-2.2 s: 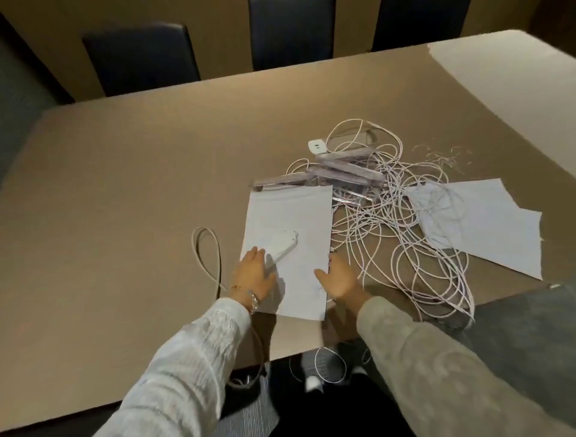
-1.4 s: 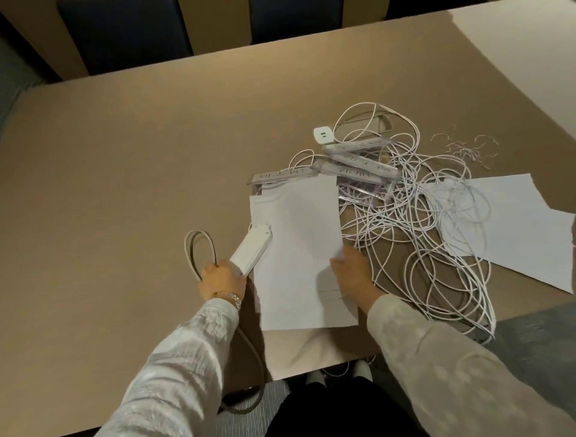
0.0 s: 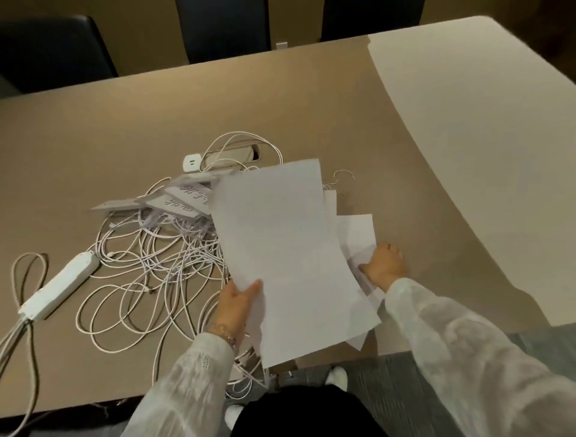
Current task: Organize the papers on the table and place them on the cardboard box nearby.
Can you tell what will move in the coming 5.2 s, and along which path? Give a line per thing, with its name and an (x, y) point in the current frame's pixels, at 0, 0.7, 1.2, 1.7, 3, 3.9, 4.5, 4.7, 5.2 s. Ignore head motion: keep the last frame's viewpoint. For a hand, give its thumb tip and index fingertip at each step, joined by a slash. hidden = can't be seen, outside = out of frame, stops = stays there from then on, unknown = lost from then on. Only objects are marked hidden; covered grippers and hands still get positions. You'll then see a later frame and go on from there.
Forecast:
stack of white paper: (288, 261) (307, 299) (320, 284) (371, 296) (356, 251) (552, 239) outside outside outside
white paper sheets: (358, 257) (359, 271) (354, 271) (386, 297) (344, 249) (535, 240) outside outside outside
left hand: (260, 282)/(256, 275) (295, 328)/(293, 331) (307, 309)/(297, 316) (360, 328)/(353, 325) (348, 293)/(337, 275) (510, 233)/(495, 222) outside outside outside
right hand: (359, 265)/(381, 249) (372, 293)/(385, 278) (358, 267)/(357, 263) (382, 273)/(388, 266) (383, 248)/(373, 237) outside outside outside outside

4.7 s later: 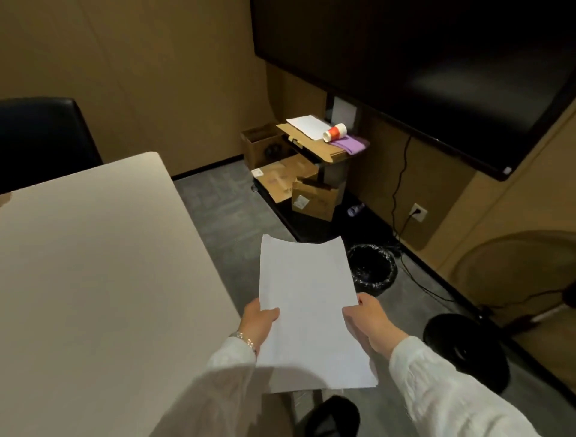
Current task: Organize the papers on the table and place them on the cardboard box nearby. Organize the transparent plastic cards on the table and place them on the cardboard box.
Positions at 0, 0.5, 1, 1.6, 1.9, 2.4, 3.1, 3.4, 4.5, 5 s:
stack of white paper: (311, 314) (329, 205) (307, 148) (297, 120) (305, 120) (312, 126) (315, 124) (315, 124) hidden hidden
white paper sheets: (311, 314) (329, 205) (307, 148) (297, 120) (305, 120) (312, 126) (315, 124) (315, 124) hidden hidden
left hand: (277, 313)/(281, 299) (302, 215)/(305, 212) (287, 159)/(289, 159) (282, 125)/(282, 129) (293, 126)/(293, 119) (301, 133)/(299, 130) (289, 129)/(290, 125) (258, 133)/(260, 128) outside unknown
right hand: (347, 313)/(346, 309) (352, 201)/(352, 196) (328, 147)/(326, 148) (318, 120)/(317, 120) (325, 124)/(327, 122) (332, 129)/(334, 125) (298, 122)/(298, 122) (264, 127)/(265, 126) outside unknown

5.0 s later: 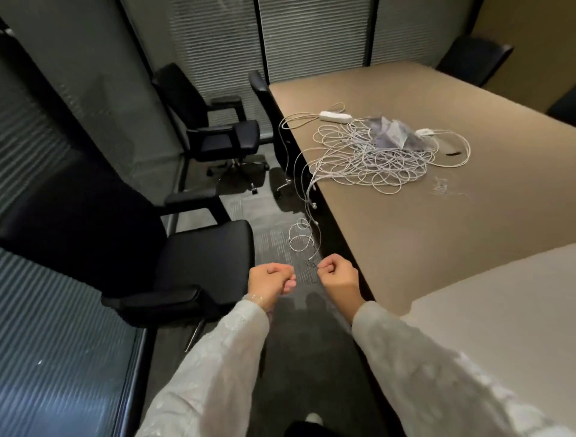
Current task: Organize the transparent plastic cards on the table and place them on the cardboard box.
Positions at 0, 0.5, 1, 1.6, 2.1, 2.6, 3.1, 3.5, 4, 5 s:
clear plastic name card with orange strip: hidden hidden (413, 133) (413, 133) (413, 133) (413, 133) (413, 133) (413, 133) (404, 131) (371, 121)
left hand: (292, 274)/(294, 275) (299, 167)/(300, 165) (332, 123)/(333, 120) (365, 107)/(365, 107) (379, 111)/(379, 119) (364, 114)/(367, 114) (374, 122)/(380, 121) (385, 127)/(384, 130) (386, 122)/(386, 123) (364, 113)/(372, 116)
right hand: (325, 272)/(319, 271) (320, 171)/(318, 167) (352, 133)/(352, 128) (386, 126)/(379, 131) (389, 130)/(390, 134) (393, 128)/(393, 132) (385, 127)/(385, 129) (388, 126)/(379, 136) (404, 134)/(402, 136) (365, 117)/(374, 120)

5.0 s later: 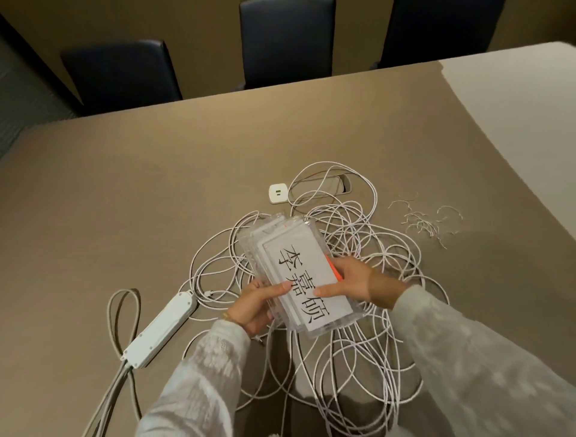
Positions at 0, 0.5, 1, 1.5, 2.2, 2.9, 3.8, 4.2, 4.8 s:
clear plastic name card with orange strip: (302, 279) (379, 303) (526, 323) (554, 333) outside outside outside outside outside
left hand: (293, 290)/(297, 273) (383, 333)/(365, 318) (533, 356)/(511, 339) (549, 368)/(522, 346) outside/(530, 320) outside outside outside outside
right hand: (316, 296)/(310, 274) (405, 325)/(426, 321) (545, 344)/(536, 335) (572, 359)/(538, 326) outside outside outside outside outside

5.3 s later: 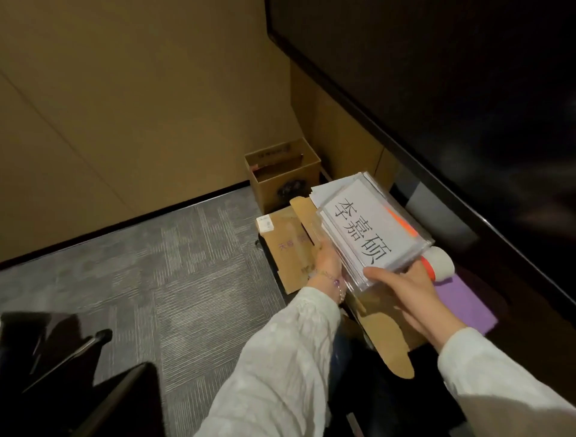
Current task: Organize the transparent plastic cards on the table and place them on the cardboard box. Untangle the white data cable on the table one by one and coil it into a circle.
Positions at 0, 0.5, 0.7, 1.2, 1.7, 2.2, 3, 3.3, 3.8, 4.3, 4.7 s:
clear plastic name card with orange strip: (371, 231) (378, 205) (368, 214) (366, 220) (384, 275) hidden hidden hidden hidden hidden hidden
left hand: (327, 236)/(347, 242) (354, 220)/(360, 232) (351, 241)/(354, 243) (351, 245)/(353, 246) (293, 340)/(295, 328) unknown
right hand: (364, 273)/(381, 250) (374, 233)/(396, 216) (370, 248)/(390, 223) (367, 255)/(405, 231) (311, 375)/(318, 349) unknown

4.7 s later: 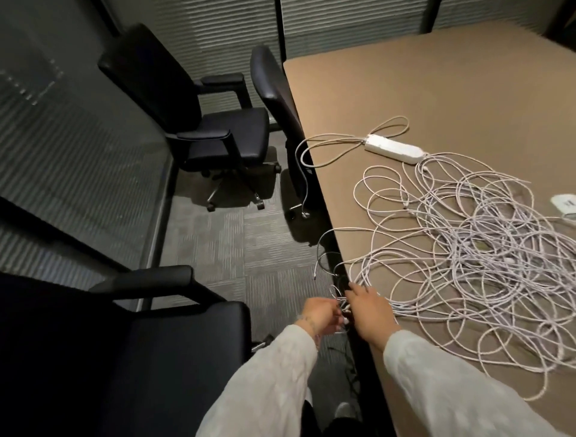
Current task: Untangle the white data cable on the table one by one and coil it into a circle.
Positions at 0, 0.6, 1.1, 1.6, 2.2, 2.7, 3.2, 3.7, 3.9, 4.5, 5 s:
tangled white data cables: (477, 252) (477, 252) (477, 252) (477, 252) (458, 249) (468, 253) (466, 252) (466, 249) (466, 255) (461, 251) (452, 252)
left hand: (333, 311)/(340, 307) (313, 320)/(322, 312) (310, 294)/(305, 285) (290, 322)/(292, 313) (302, 310)/(299, 290) (334, 287)/(335, 286) (304, 273)/(299, 276) (290, 254)/(283, 254) (294, 246)/(286, 248) (341, 261)/(342, 260) (343, 198)/(347, 208)
right hand: (352, 310)/(347, 291) (369, 293)/(369, 292) (352, 288)/(355, 290) (336, 309)/(332, 286) (344, 288)/(341, 285) (382, 277)/(376, 271) (368, 265)/(366, 266) (359, 275)/(356, 269) (356, 289)/(342, 264) (406, 163)/(395, 175) (533, 202)/(519, 219)

